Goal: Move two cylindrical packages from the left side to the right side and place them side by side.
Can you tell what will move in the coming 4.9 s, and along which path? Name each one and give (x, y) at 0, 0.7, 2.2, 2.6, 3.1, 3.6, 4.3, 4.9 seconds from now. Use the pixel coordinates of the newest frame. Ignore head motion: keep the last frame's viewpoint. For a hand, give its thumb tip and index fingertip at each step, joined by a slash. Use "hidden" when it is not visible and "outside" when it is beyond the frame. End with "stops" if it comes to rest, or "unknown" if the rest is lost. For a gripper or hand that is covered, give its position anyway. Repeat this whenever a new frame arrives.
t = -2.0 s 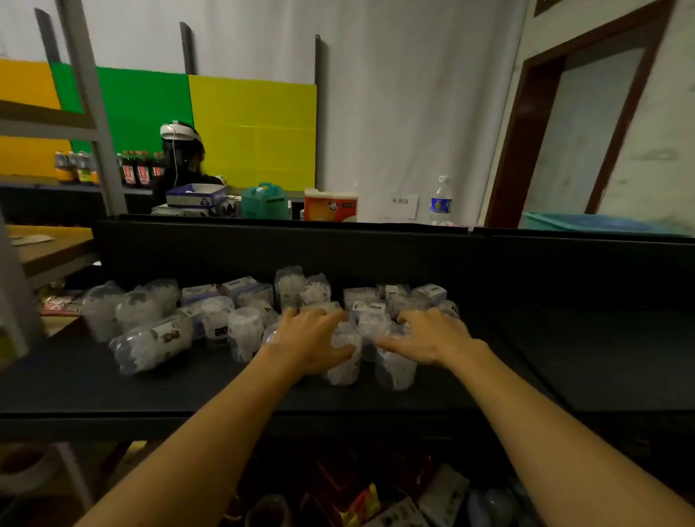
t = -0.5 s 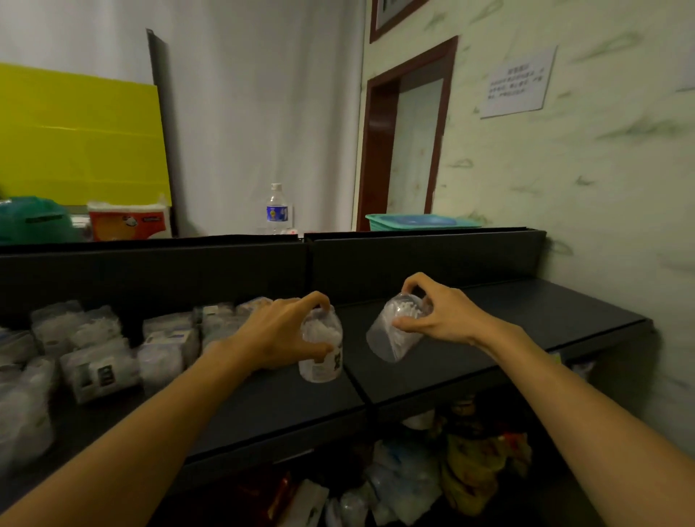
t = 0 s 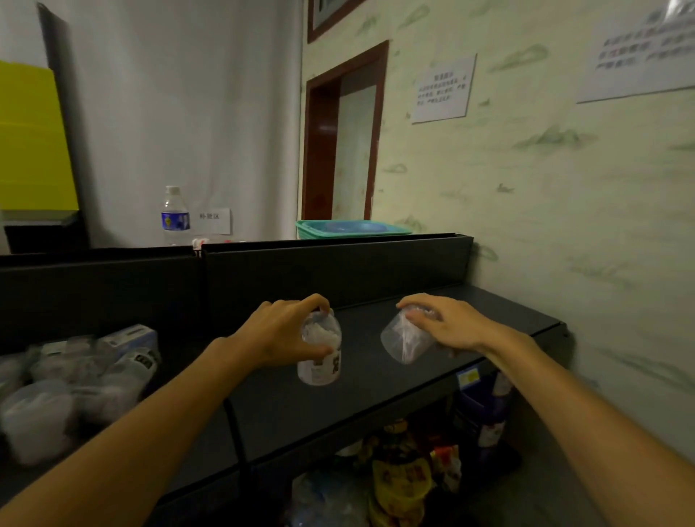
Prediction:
clear domed floss-pick jar: (319, 348) (390, 303) (442, 288) stops
clear domed floss-pick jar: (408, 335) (444, 306) (462, 285) stops
left hand: (329, 346)/(330, 306) (394, 301)/(399, 275) (447, 286)/(444, 267) (449, 284)/(444, 265) (450, 283)/(441, 262) (424, 284)/(411, 261) (291, 394)/(253, 358) (32, 469)/outside
right hand: (406, 312)/(395, 304) (444, 304)/(440, 281) (465, 285)/(457, 266) (462, 279)/(457, 266) (465, 275)/(454, 258) (439, 263)/(425, 242) (325, 331)/(299, 297) (160, 363)/(129, 331)

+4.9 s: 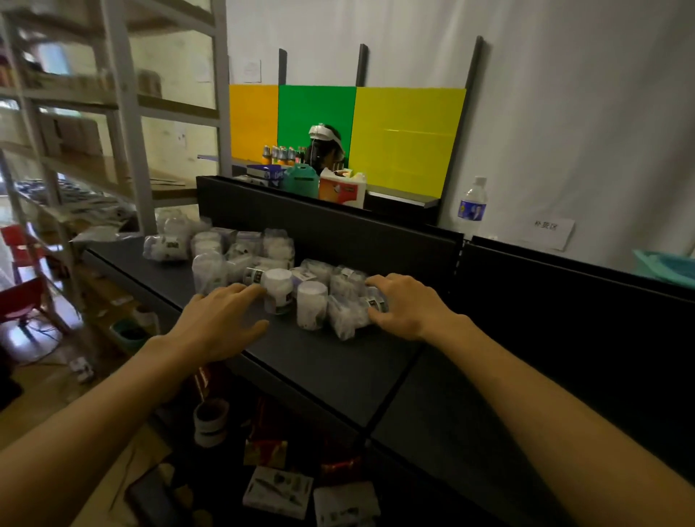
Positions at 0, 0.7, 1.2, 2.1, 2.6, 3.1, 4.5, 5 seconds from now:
clear cylindrical tub with black label: (278, 290) (271, 287) (262, 293) (282, 291) (388, 337) (600, 475) outside outside
clear cylindrical tub with black label: (312, 304) (302, 302) (281, 309) (302, 306) (444, 378) outside outside outside
left hand: (273, 317)/(270, 282) (275, 279)/(285, 257) (269, 292)/(276, 274) (283, 287)/(295, 271) (393, 331)/(411, 308) (621, 473)/(639, 433) outside outside
right hand: (363, 307)/(362, 274) (314, 296)/(298, 279) (278, 298)/(294, 289) (297, 296)/(318, 288) (440, 359)/(459, 347) outside outside outside

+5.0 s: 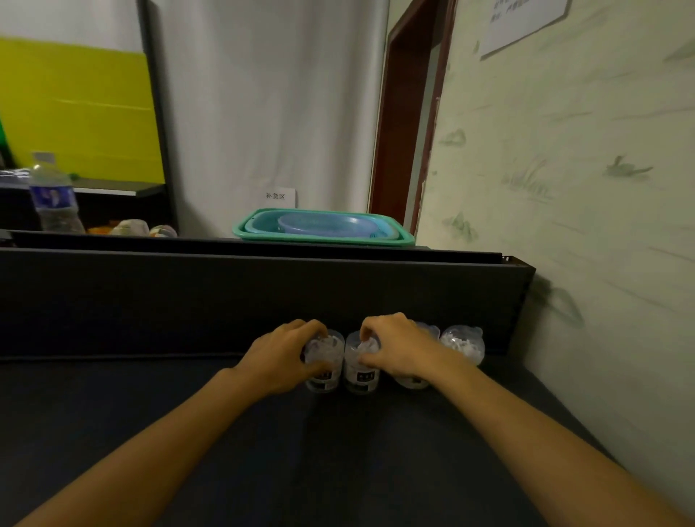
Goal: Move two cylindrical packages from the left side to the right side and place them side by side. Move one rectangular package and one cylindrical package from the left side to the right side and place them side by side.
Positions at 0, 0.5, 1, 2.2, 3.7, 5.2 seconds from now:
flat clear floss-pick box: outside outside outside outside outside (83, 483)
left hand: (332, 364)/(330, 328) (269, 382)/(261, 337) outside outside outside (83, 465)/(112, 424)
right hand: (357, 356)/(356, 335) (313, 345)/(307, 304) (33, 396)/(30, 336) outside outside outside

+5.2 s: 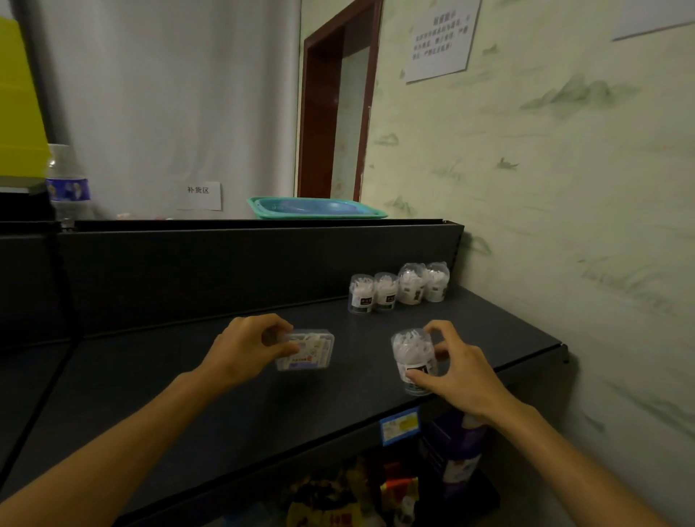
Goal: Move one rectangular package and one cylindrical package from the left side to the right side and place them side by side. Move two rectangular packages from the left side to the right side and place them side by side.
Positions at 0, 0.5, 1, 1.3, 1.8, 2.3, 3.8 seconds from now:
flat clear floss-pick box: (304, 350) (300, 303) (269, 300) (285, 307) (319, 306) (333, 303) (324, 305)
clear cylindrical tub with black label: (415, 361) (370, 306) (327, 301) (342, 308) (378, 306) (380, 306) hidden
left hand: (291, 346)/(292, 326) (289, 303)/(288, 288) (257, 301)/(254, 284) (273, 307)/(269, 290) (307, 306)/(303, 290) (323, 304)/(317, 287) outside
right hand: (405, 375)/(420, 333) (363, 316)/(373, 283) (322, 310)/(329, 278) (337, 318)/(343, 285) (373, 316)/(382, 285) (383, 316)/(386, 281) outside

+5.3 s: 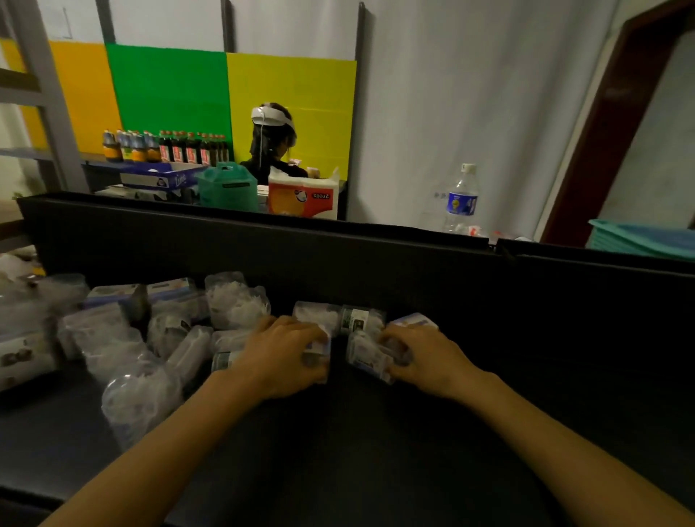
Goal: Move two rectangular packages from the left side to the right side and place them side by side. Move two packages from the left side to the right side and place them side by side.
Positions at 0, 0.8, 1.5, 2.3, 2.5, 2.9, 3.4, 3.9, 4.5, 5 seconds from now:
blue and white rectangular box: (316, 354) (352, 380) (664, 491) outside outside outside outside outside stops
flat clear floss-pick box: (370, 356) (435, 400) outside outside outside outside outside outside outside outside
left hand: (331, 359)/(332, 325) (352, 400)/(366, 349) (657, 526)/(676, 446) outside outside outside outside outside outside/(688, 476) outside/(391, 505)
right hand: (383, 365)/(376, 332) (417, 394)/(423, 343) outside outside outside outside outside outside outside (554, 488)/(513, 414)

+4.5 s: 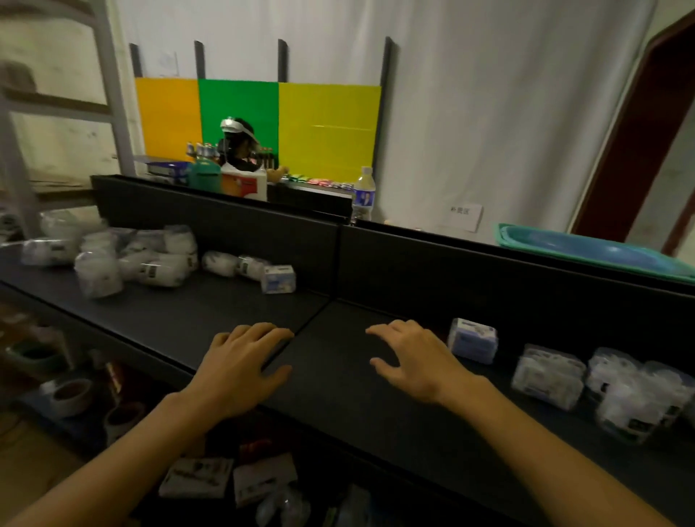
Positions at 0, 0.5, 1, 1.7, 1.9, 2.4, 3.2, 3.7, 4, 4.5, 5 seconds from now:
clear cylindrical tub with black label: (163, 271) (163, 271) (163, 271) (174, 271) (176, 273) (176, 274) (237, 307) (356, 367) (381, 355) (421, 307) (479, 289)
blue and white rectangular box: (278, 279) (278, 279) (278, 279) (279, 278) (281, 280) (255, 295) (305, 371) (459, 434) (471, 410) (473, 364) (479, 358)
left hand: (294, 361)/(297, 321) (132, 329)/(145, 296) (133, 301)/(145, 278) (171, 271)/(184, 244) (174, 277)/(191, 250) (170, 281)/(189, 259) (217, 319)/(250, 297) (357, 365)/(366, 334) (383, 352)/(390, 324) (425, 303)/(426, 280) (487, 283)/(481, 259)
right hand: (367, 356)/(362, 318) (233, 317)/(239, 287) (253, 287)/(257, 261) (278, 282)/(281, 256) (274, 285)/(288, 264) (249, 304)/(263, 278) (297, 389)/(322, 344) (454, 457)/(471, 397) (467, 426)/(478, 375) (475, 372)/(479, 336) (525, 341)/(524, 309)

